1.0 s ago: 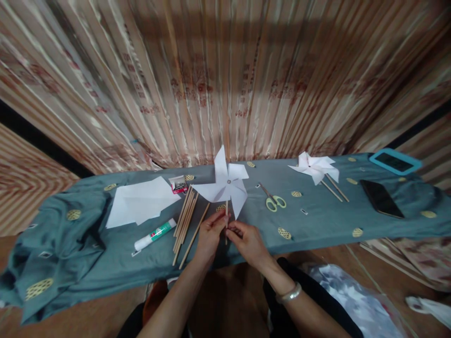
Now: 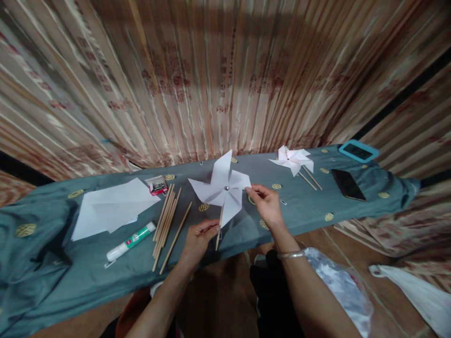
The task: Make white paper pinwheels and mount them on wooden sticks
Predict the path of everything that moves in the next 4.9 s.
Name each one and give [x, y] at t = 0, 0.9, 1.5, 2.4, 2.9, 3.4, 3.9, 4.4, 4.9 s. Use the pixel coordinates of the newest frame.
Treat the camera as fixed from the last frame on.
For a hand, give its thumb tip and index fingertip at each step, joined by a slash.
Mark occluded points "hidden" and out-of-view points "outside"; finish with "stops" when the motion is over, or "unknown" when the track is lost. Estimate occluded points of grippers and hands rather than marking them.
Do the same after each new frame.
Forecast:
right hand: [246, 189]/[244, 189] [237, 200]/[237, 196] [228, 212]/[229, 215] [241, 202]/[242, 202] [246, 218]/[243, 221] [236, 206]/[236, 201] [232, 219]/[231, 223] [265, 197]/[262, 192] [237, 222]/[236, 216]

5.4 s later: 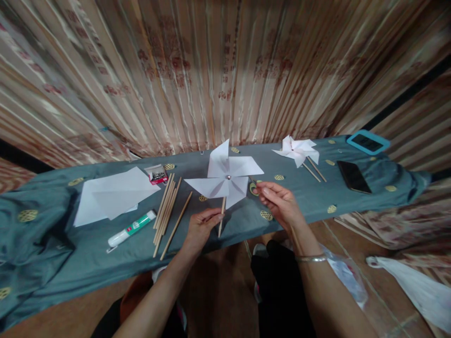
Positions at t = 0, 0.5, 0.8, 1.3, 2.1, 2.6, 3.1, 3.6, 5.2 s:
white paper pinwheel on wooden stick: [228, 179] [231, 180] [230, 179] [217, 170] [264, 134] [291, 148] [291, 150] [286, 152] [280, 154]
square white paper sheet: [123, 192] [123, 192] [123, 192] [123, 192] [123, 192] [123, 192] [123, 192] [123, 192] [129, 202]
left hand: [225, 215]/[224, 211] [228, 216]/[226, 212] [226, 215]/[226, 212] [224, 209]/[222, 205] [219, 209]/[218, 201] [220, 210]/[219, 204] [224, 210]/[221, 205] [223, 212]/[222, 207] [177, 228]/[161, 204]
right hand: [260, 191]/[257, 187] [246, 198]/[245, 189] [226, 237]/[220, 240] [216, 226]/[219, 224] [254, 182]/[260, 190] [293, 180]/[300, 186] [295, 177]/[302, 182] [297, 174]/[305, 177] [145, 205]/[146, 199]

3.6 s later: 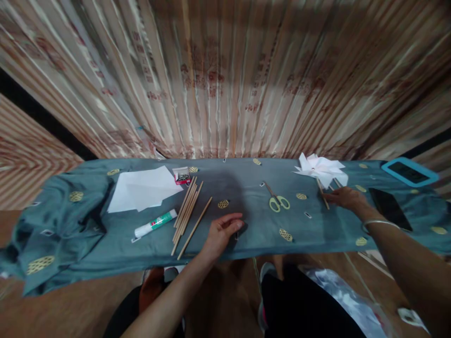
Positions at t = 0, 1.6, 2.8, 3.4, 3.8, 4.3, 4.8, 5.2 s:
square white paper sheet: [149, 189] [157, 197] [235, 225] [233, 221] [233, 221] [232, 221] [233, 221] [236, 223]
left hand: [246, 222]/[243, 217] [202, 230]/[192, 205] [222, 237]/[219, 213] [238, 261]/[239, 233] [239, 262]/[239, 233] [239, 261]/[239, 233] [240, 265]/[238, 233] [230, 261]/[232, 234]
right hand: [323, 195]/[332, 200] [173, 203]/[173, 197] [253, 226]/[250, 225] [252, 224]/[249, 222] [252, 223]/[249, 220] [251, 222]/[248, 219] [241, 231]/[246, 216] [257, 232]/[264, 214]

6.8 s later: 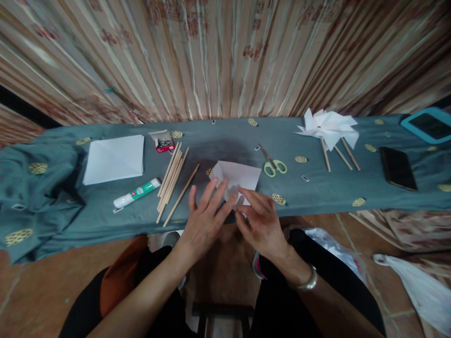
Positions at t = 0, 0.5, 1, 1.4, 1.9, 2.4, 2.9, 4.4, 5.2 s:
square white paper sheet: [237, 178] [227, 193] [224, 202] [222, 198] [220, 196] [219, 196] [219, 195] [224, 193] [225, 192]
left hand: [224, 211]/[236, 197] [212, 211]/[220, 211] [209, 221]/[217, 217] [206, 212]/[210, 213] [204, 207]/[203, 193] [204, 204]/[202, 192] [203, 203]/[203, 192] [211, 202]/[221, 200] [221, 203]/[222, 200]
right hand: [240, 212]/[238, 215] [234, 227]/[231, 198] [248, 214]/[239, 211] [241, 204]/[240, 205] [236, 195]/[241, 201] [236, 193]/[241, 197] [237, 192]/[241, 195] [236, 190]/[239, 192] [226, 200]/[232, 182]

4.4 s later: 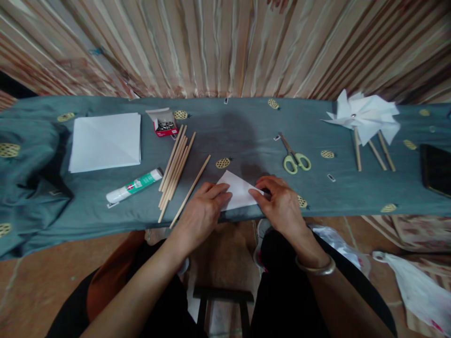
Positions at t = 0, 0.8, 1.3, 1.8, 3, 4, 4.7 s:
left hand: [221, 201]/[233, 198] [234, 203]/[234, 198] [229, 205]/[233, 197] [213, 215]/[234, 206] [196, 226]/[203, 219] [199, 216]/[202, 203] [213, 195]/[211, 177]
right hand: [251, 188]/[254, 189] [239, 199]/[246, 178] [254, 201]/[265, 178] [271, 199]/[275, 181] [270, 199]/[275, 182] [255, 201]/[259, 183] [270, 190]/[271, 189]

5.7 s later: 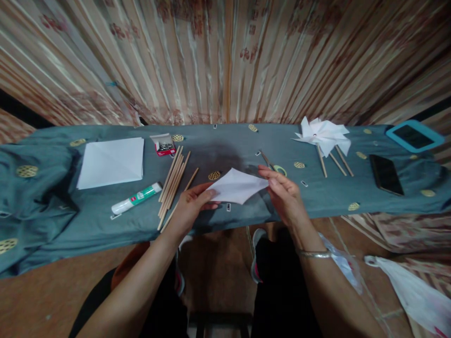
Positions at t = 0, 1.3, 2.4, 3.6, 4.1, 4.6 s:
square white paper sheet: [236, 187] [210, 165] [217, 166] stops
green-handled scissors: [273, 168] [263, 176] [237, 208] stops
left hand: [219, 191]/[217, 186] [186, 165]/[185, 160] [194, 166]/[194, 161] stops
right hand: [267, 180]/[260, 175] [266, 184]/[264, 179] [236, 218]/[226, 211] [235, 220]/[226, 211] stops

